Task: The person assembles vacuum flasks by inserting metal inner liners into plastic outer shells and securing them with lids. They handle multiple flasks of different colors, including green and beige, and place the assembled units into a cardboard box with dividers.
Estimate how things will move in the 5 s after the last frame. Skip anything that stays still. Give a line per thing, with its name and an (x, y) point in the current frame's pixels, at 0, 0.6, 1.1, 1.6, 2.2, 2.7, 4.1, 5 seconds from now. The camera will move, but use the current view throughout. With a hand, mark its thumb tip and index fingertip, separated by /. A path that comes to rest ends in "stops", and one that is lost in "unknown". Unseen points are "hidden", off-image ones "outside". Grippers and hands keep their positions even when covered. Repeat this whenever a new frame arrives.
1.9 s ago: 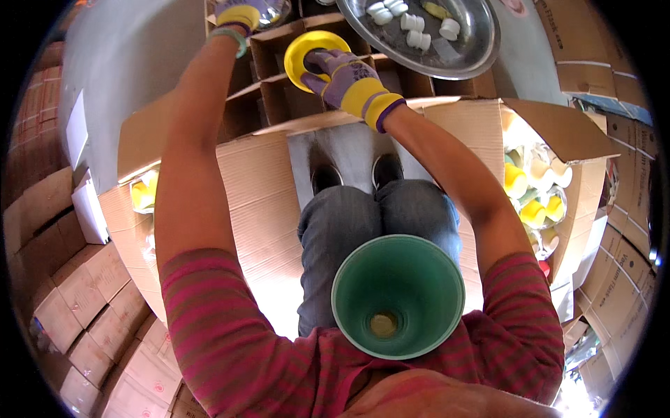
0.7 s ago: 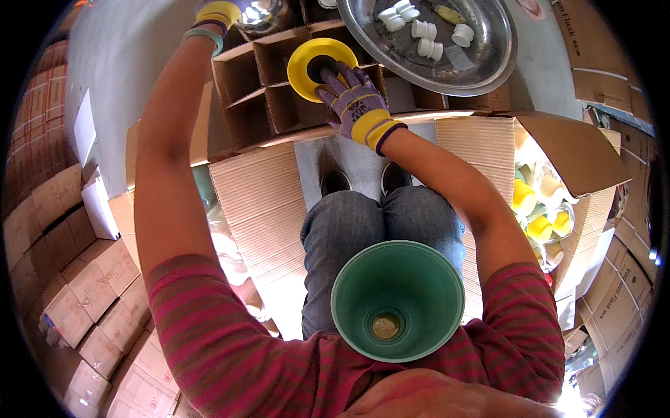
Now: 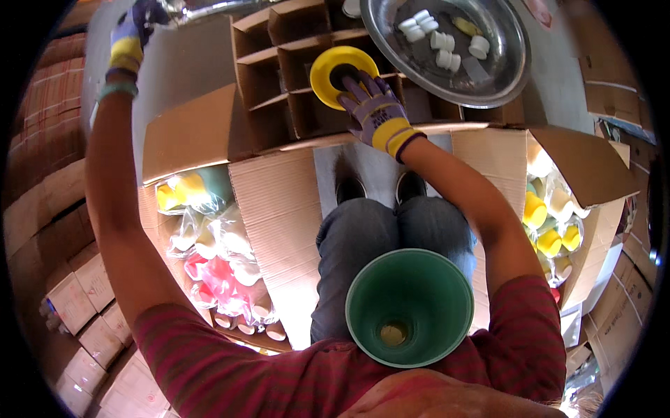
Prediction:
green plastic flask shell: (409, 308) (409, 308) (409, 308) (409, 308) (409, 308) (409, 308) hidden (413, 378)
yellow round lid with black center: (344, 77) (365, 98) (365, 103) (362, 99) stops
shiny silver flask liner: (215, 7) (193, 101) (178, 146) (183, 134) (261, 124) (427, 343) (399, 362) (414, 345)
left hand: (145, 9)/(148, 7) (203, 141)/(227, 133) (224, 145)/(232, 137) (229, 143)/(239, 135) (253, 174)/(279, 160) (196, 331)/(308, 250) unknown
right hand: (352, 125)/(343, 95) (374, 133)/(376, 115) (383, 138)/(377, 121) (389, 128)/(375, 102) (319, 231)/(274, 60) unknown

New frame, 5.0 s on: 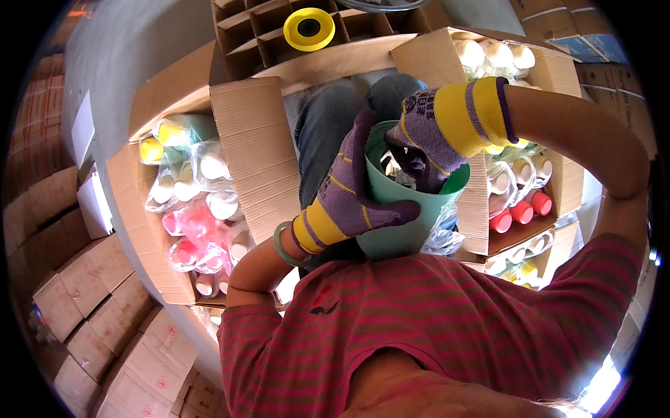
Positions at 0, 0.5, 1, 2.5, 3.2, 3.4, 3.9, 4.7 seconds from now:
green plastic flask shell: (415, 199) (398, 167) (398, 167) (395, 208) (391, 206) (397, 206) (400, 195) (396, 215)
yellow round lid with black center: (309, 29) (301, 40) (350, 15) (407, 139) (395, 128) (397, 129) (409, 126) (405, 164)
shiny silver flask liner: (400, 167) (383, 153) (398, 149) hidden hidden hidden hidden hidden
left hand: (408, 217)/(368, 117) (303, 43)/(305, 22) (327, 7)/outside (355, 115)/(383, 93) (343, 107)/(369, 73) (338, 104)/(345, 77) (346, 105)/(361, 69) (379, 142)/(398, 87)
right hand: (427, 168)/(413, 146) (404, 174)/(404, 139) (339, 25)/outside (445, 115)/(407, 100) (427, 117)/(412, 95) (425, 127)/(418, 109) (441, 95)/(427, 87) (432, 132)/(418, 109)

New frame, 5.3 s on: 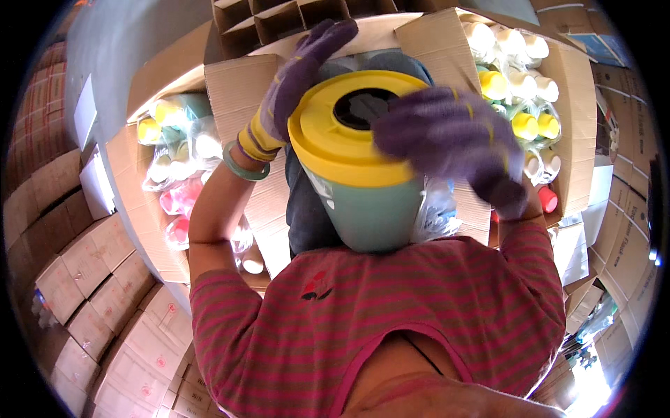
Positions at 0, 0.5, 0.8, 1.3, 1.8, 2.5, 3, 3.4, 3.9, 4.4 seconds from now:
green plastic flask shell: (368, 204) (384, 191) (374, 198) (375, 202) (369, 192) (405, 213) (402, 223) (411, 236) (405, 251) (401, 238)
yellow round lid with black center: (362, 120) (401, 121) (376, 118) (404, 134) (372, 114) (419, 131) (425, 146) (442, 160) (429, 177) (433, 167)
small two-pronged metal tool: hidden hidden hidden hidden (484, 109) (486, 98) (449, 129) (466, 110) (461, 117) (456, 125)
left hand: (318, 75)/(348, 33) (358, 121)/(406, 69) (330, 72)/(373, 49) (368, 115)/(370, 119) (297, 104)/(326, 102) (388, 182)/(376, 121) (400, 201)/(387, 134) (427, 225)/(413, 159) (395, 245)/(387, 174) (421, 225)/(405, 174)
right hand: (426, 129)/(393, 110) (436, 113)/(396, 85) (430, 154)/(391, 101) (448, 162)/(388, 105) (477, 89)/(470, 68) (497, 111)/(481, 72) (456, 132)/(429, 107) (447, 136)/(451, 113) (461, 159)/(449, 138) (438, 128)/(438, 110)

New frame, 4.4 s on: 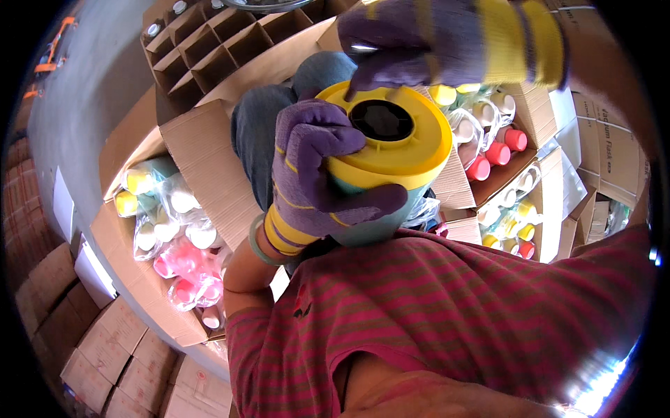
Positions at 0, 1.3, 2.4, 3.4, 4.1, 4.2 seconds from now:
green plastic flask shell: (375, 209) (384, 236) (371, 188) (355, 155) (353, 162) (353, 162)
yellow round lid with black center: (382, 132) (390, 169) (361, 113) (333, 90) (343, 91) (343, 91)
small two-pronged metal tool: (364, 65) (371, 83) hidden (438, 92) stops
clear plastic bag: (423, 212) (423, 212) (423, 212) (415, 177) hidden hidden
left hand: (392, 194)/(354, 143) (366, 243)/(350, 174) (355, 158)/(321, 114) (314, 126)/(294, 91) outside outside
right hand: (370, 92)/(370, 80) (419, 150)/(398, 115) (431, 53)/(431, 42) (393, 159)/(393, 150) outside outside

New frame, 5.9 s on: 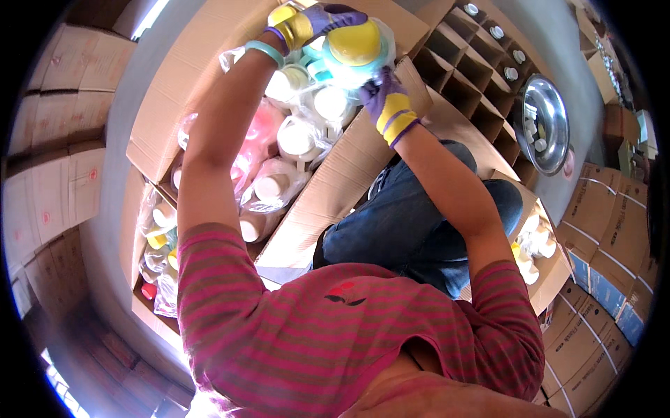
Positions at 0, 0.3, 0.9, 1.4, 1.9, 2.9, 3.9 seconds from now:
clear plastic bag: (375, 65) (361, 79) hidden hidden hidden hidden hidden
steel bowl with white stoppers: (542, 123) (542, 123) (542, 123) (542, 123) (542, 123) (570, 165) (544, 181)
left hand: (355, 30)/(357, 24) (362, 61)/(360, 50) (347, 165)/(347, 149) (328, 156)/(320, 152) (326, 158)/(321, 160) (420, 36)/(410, 25) (402, 34)/(387, 23)
right hand: (380, 62)/(373, 65) (335, 97)/(333, 96) (432, 259)/(427, 258) (404, 251)/(395, 252) (422, 231)/(411, 235) (553, 173)/(553, 169) (525, 197)/(529, 195)

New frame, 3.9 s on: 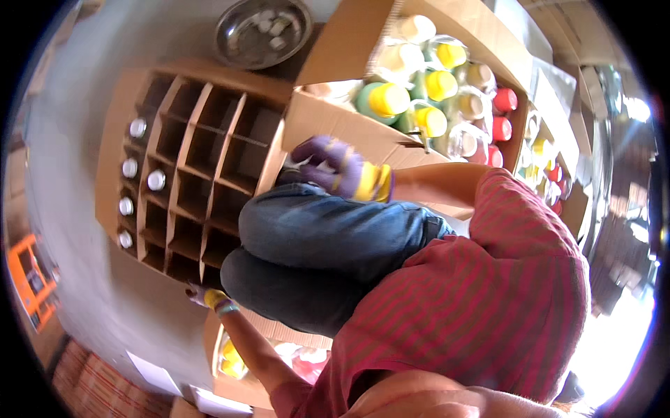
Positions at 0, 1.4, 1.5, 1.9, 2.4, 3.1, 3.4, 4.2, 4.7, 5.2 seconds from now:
beige plastic flask: (330, 92) (329, 81) (326, 83) (330, 63) (308, 237) (328, 241) (311, 260) (317, 290) (312, 284) (305, 286)
clear plastic bag: hidden (320, 94) (317, 95) (326, 81) (322, 362) (228, 312) (252, 313) (386, 340) hidden hidden
left hand: (189, 278)/(186, 287) (222, 289)/(205, 289) (220, 293)/(202, 295) (239, 335)/(221, 335) (406, 395)/(231, 409) (252, 296)/(225, 302) (239, 297)/(210, 287) (233, 333)/(247, 297) (328, 361)/(264, 336) (327, 374)/(265, 332)
right hand: (304, 164)/(298, 143) (345, 109)/(345, 104) (336, 108)/(333, 100) (346, 87)/(354, 75) (387, 310)/(366, 274) (437, 292)/(407, 271) (388, 309)/(364, 318) (341, 308)/(317, 304) (270, 229)/(242, 228) (257, 234)/(230, 215)

